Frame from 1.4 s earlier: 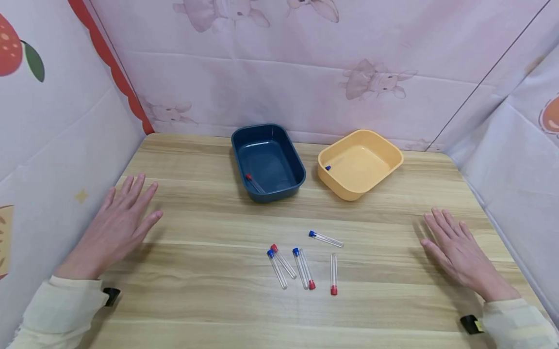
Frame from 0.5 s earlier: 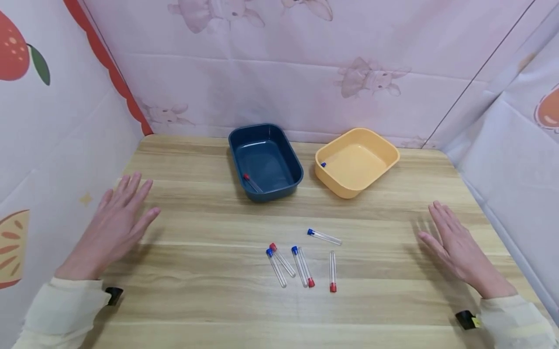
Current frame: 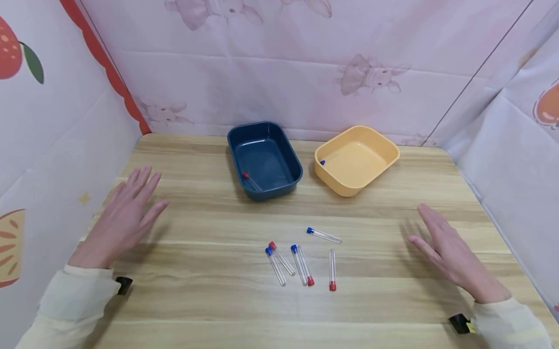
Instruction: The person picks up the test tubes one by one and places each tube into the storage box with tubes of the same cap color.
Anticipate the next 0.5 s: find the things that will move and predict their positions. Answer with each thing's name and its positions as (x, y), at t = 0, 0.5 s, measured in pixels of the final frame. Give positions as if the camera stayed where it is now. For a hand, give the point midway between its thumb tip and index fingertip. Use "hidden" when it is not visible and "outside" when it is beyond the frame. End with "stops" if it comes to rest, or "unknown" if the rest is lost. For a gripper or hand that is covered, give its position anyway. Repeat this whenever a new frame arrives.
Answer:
left hand: (160, 187) (179, 173)
right hand: (410, 221) (392, 231)

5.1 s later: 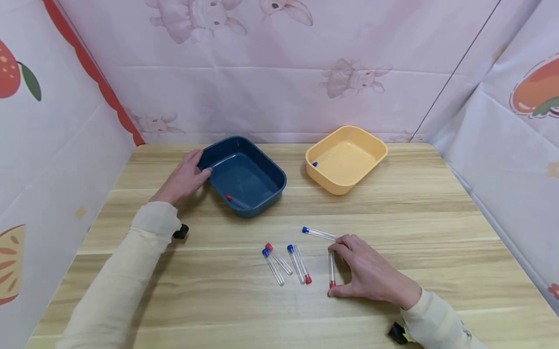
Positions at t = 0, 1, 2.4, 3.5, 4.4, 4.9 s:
dark blue storage box: (241, 176) (234, 186) (230, 191) (233, 189) stops
red-capped test tube: (332, 269) (338, 269) (342, 224) (333, 210) (295, 180) (273, 172)
left hand: (203, 158) (194, 176) (189, 199) (191, 198) (192, 193) unknown
right hand: (323, 270) (331, 271) (337, 225) (327, 212) (291, 183) (268, 170)

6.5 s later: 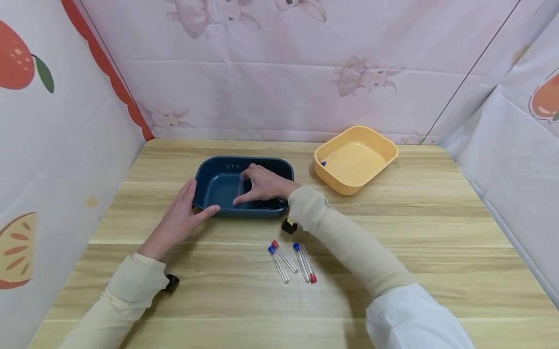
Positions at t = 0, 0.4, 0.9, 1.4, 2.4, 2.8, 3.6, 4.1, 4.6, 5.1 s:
right hand: (234, 189) (235, 193) (236, 193) (235, 190) (239, 169) (259, 164) (298, 190) (314, 222) (311, 249) (303, 262)

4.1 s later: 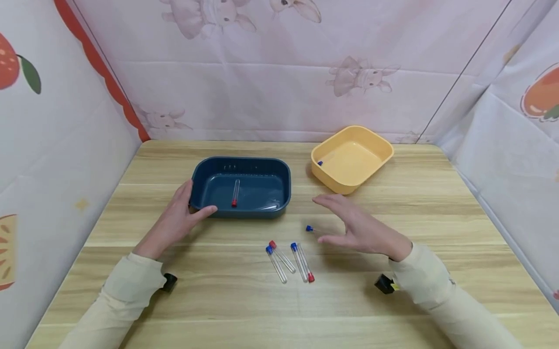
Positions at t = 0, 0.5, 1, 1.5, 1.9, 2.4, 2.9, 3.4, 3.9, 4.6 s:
red-capped test tube: (306, 263) (306, 263) (306, 263) (306, 263) (304, 260) (304, 260) (306, 261) (309, 263) (315, 259) (322, 219)
right hand: (311, 220) (308, 247) (301, 260) (298, 262) (295, 261) (294, 262) (296, 263) (299, 265) (306, 260) (314, 221)

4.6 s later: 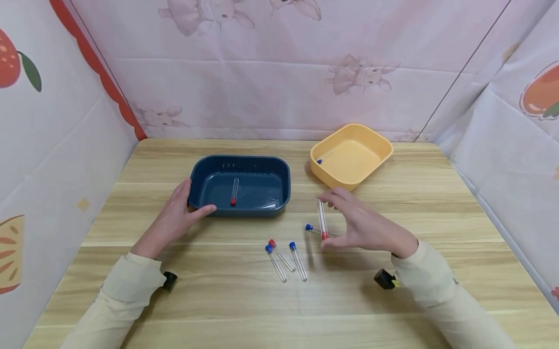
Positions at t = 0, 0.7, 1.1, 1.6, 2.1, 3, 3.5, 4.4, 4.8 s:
red-capped test tube: (322, 219) (306, 184) (296, 172) (280, 165) (266, 167) (251, 175) (248, 180) (246, 188) (246, 189)
right hand: (315, 221) (298, 187) (288, 175) (273, 166) (259, 168) (245, 176) (240, 181) (238, 189) (238, 188)

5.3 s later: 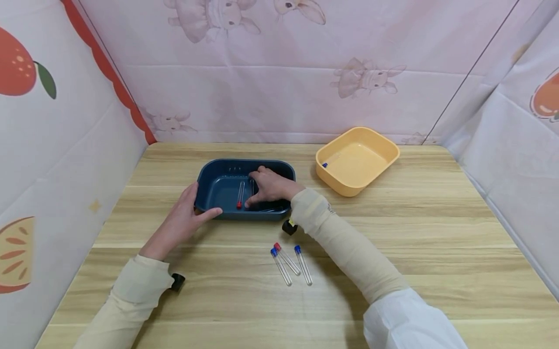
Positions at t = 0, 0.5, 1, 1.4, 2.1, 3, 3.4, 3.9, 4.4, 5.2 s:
right hand: (243, 188) (243, 177) (257, 182) (276, 192) (305, 228) (299, 257) (294, 257) (286, 257) (282, 258) (281, 259)

